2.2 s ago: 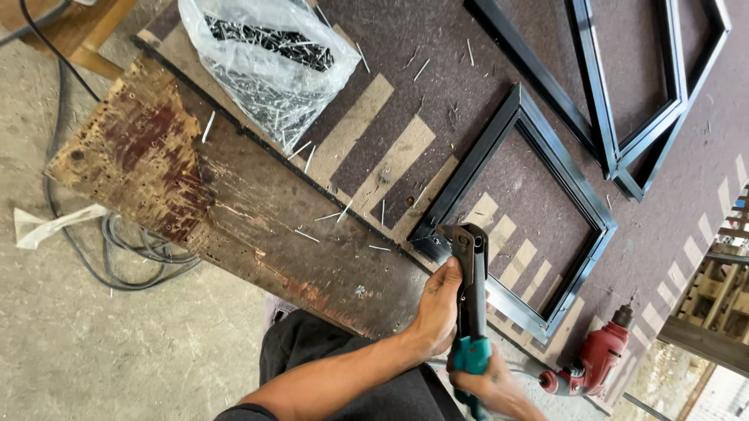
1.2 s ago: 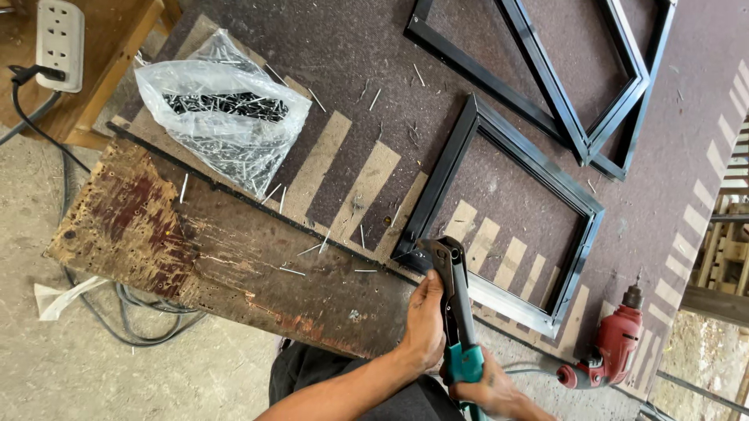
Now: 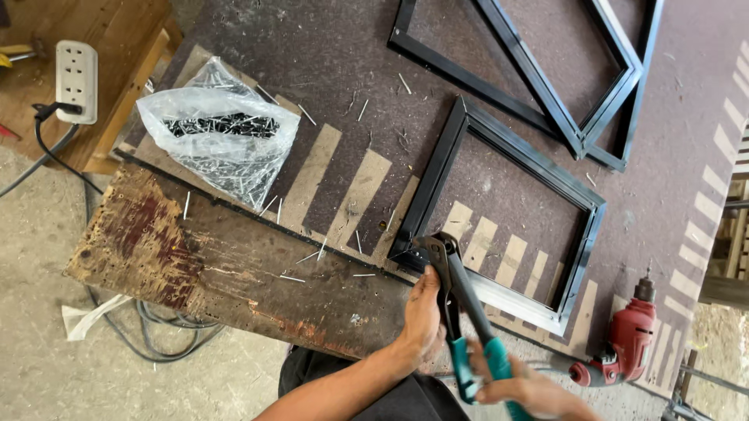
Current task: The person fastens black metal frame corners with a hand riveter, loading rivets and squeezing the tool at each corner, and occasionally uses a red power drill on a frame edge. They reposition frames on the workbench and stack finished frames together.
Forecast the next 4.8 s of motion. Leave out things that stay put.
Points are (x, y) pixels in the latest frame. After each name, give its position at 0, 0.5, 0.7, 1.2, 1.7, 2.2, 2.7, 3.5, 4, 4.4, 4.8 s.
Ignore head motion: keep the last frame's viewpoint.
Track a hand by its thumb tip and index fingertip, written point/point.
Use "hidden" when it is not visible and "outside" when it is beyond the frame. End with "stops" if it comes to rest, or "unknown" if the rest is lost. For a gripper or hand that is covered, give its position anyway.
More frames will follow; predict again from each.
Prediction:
hand riveter with teal grips: (463, 313) (460, 286) (424, 245) (315, 232) (355, 234) stops
small black metal frame: (501, 218) (501, 218) (501, 218) (501, 218) (505, 238) (511, 265) (514, 259) (512, 263) (514, 263) (515, 257) (517, 255)
left hand: (428, 269)/(452, 276) (422, 259)/(443, 260) (394, 200)/(413, 214) (407, 172)/(404, 149) (423, 157)/(441, 123) (406, 217)/(435, 171) (403, 235)/(435, 172) (401, 230)/(438, 186) (400, 222)/(433, 184) (402, 225)/(433, 186) (407, 228)/(434, 174)
right hand: (488, 397)/(478, 350) (508, 358)/(493, 339) (452, 339)/(444, 310) (577, 343)/(596, 343) (575, 337)/(583, 337) (541, 297)/(557, 283) (455, 202)/(462, 175) (544, 297)/(559, 292) (459, 211)/(475, 179) (459, 204)/(471, 177) (440, 221)/(470, 175)

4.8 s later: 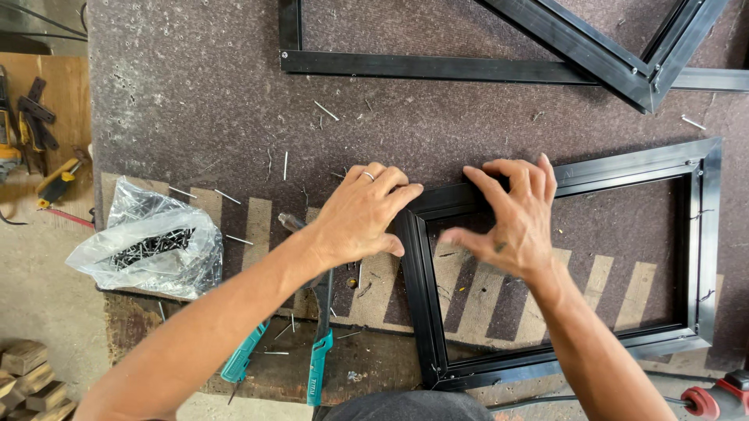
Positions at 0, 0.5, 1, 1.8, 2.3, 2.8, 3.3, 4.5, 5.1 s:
small black metal frame: (559, 264) (561, 266) (563, 269) (559, 275) (555, 277) stops
red power drill: (726, 395) (726, 395) (726, 395) outside (731, 341) (645, 323) (595, 264) (583, 282) (564, 286)
left hand: (399, 258)/(419, 183) (406, 271)/(415, 186) (406, 262)/(424, 191) (409, 250)/(423, 185) (413, 248)/(424, 173) (413, 253)/(420, 179) (415, 253)/(422, 180) (422, 243)/(427, 178) (421, 243)/(426, 179)
right hand: (436, 244)/(469, 171) (416, 266)/(458, 180) (418, 255)/(461, 173) outside/(744, 339) outside (706, 396)/(713, 269) (707, 361)/(701, 240) (713, 365)/(716, 218) (703, 350)/(699, 216)

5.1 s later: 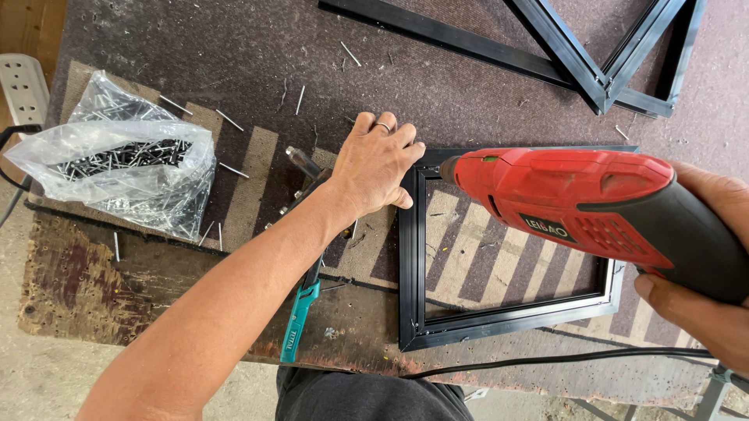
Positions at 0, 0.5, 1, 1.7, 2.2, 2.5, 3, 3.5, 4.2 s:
small black metal frame: (516, 247) (515, 245) (515, 246) (514, 248) (513, 247) (513, 244) (515, 246) (520, 249) (545, 269)
red power drill: (573, 205) (571, 213) (552, 206) (570, 209) (568, 207) (572, 204) (543, 201) (603, 217) (636, 309)
left hand: (404, 211)/(417, 151) (406, 212)/(416, 156) (405, 210)/(413, 154) (407, 207)/(410, 153) (407, 206)/(411, 154) (409, 206)/(412, 155) (407, 207)/(409, 158) (402, 203)/(406, 150) (388, 193)/(396, 164)
right hand: (643, 278)/(649, 175) (639, 281)/(629, 185) (616, 272)/(605, 175) (640, 299)/(651, 190) (633, 282)/(637, 184) (633, 275)/(630, 183) (610, 277)/(596, 180) (624, 294)/(636, 214) (644, 350)/(641, 324)

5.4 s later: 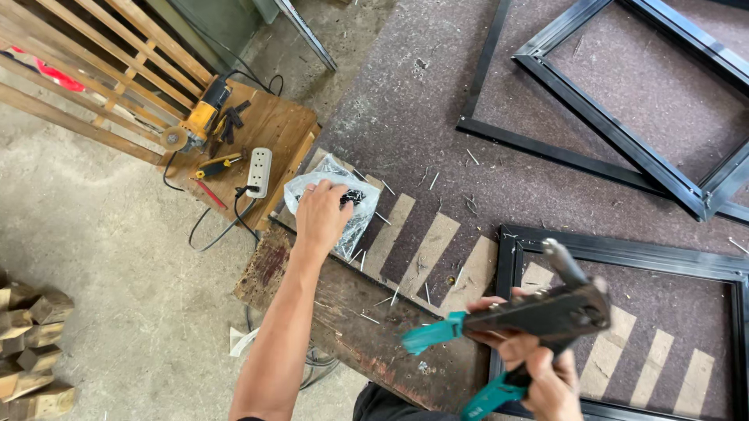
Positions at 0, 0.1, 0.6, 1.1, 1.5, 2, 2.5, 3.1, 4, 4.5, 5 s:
hand riveter with teal grips: (524, 327) (548, 335) (520, 343) (534, 342) (516, 337) (523, 341) (499, 332) (494, 329) (457, 339) (594, 332) (594, 321)
blind rivet: hidden hidden hidden (317, 202) (378, 201) (327, 189) (465, 237) (468, 241) (417, 270) hidden hidden
left hand: (349, 201)/(343, 187) (352, 201)/(348, 191) (349, 202)/(346, 197) (336, 193)/(330, 189) (376, 203)/(373, 197) (336, 190)/(332, 186) (451, 230)/(453, 223) (456, 230)/(455, 222) (418, 267)/(421, 259) (502, 270)/(495, 257) (521, 284)/(514, 229)
right hand: (535, 335)/(514, 294) (555, 354)/(536, 302) (508, 358)/(513, 312) (530, 363)/(527, 316) (515, 361)/(513, 310) (518, 362)/(517, 316) (500, 352)/(492, 308) (494, 351)/(485, 315) (440, 368)/(455, 312) (586, 294)/(576, 293) (556, 297)/(570, 284)

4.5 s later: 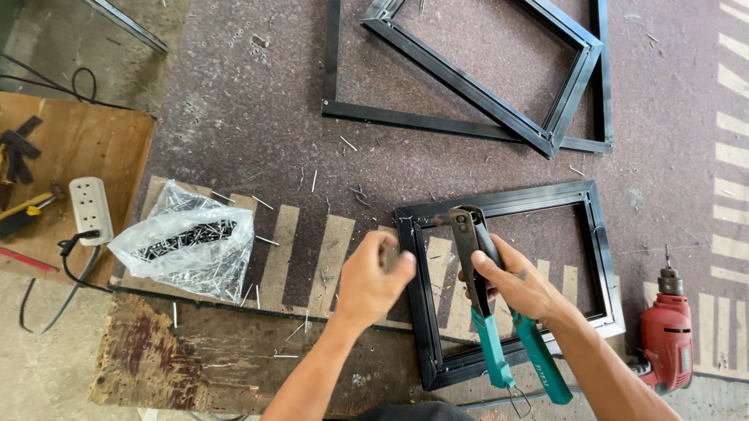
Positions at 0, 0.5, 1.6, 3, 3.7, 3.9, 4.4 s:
hand riveter with teal grips: (491, 290) (490, 282) (479, 288) (486, 280) (491, 285) (498, 285) (501, 277)
left hand: (403, 252)/(393, 239) (422, 257)/(404, 204) (443, 253)/(470, 258) (452, 236)/(480, 245) (451, 236)/(479, 246) (453, 236)/(481, 244) (460, 235)/(491, 244)
right hand: (477, 253)/(469, 251) (455, 264)/(463, 245) (454, 246)/(467, 223) (485, 349)/(490, 333) (506, 356)/(510, 311) (517, 354)/(508, 319) (536, 359)/(519, 302)

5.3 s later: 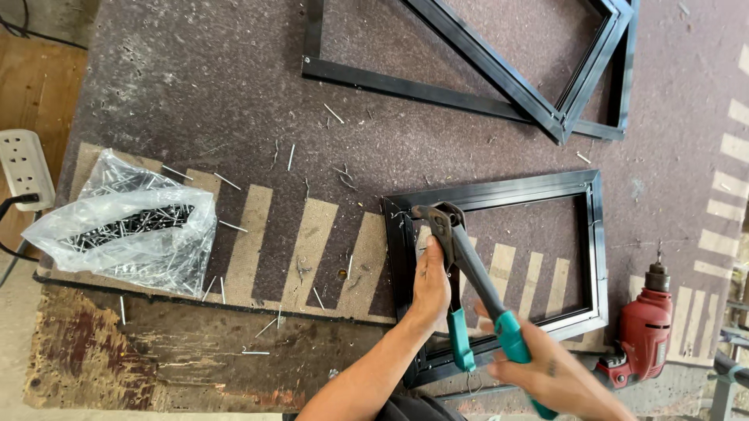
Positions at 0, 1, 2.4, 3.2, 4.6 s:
hand riveter with teal grips: (470, 292) (477, 305) (484, 302) (498, 306) (479, 293)
left hand: (432, 239)/(466, 243) (416, 278)/(431, 281) (419, 221)/(434, 213) (404, 273)/(401, 190) (399, 273)/(390, 193)
right hand: (492, 362)/(484, 319) (545, 386)/(531, 358) (484, 358)/(491, 308) (521, 297)/(486, 291) (469, 265)/(465, 272)

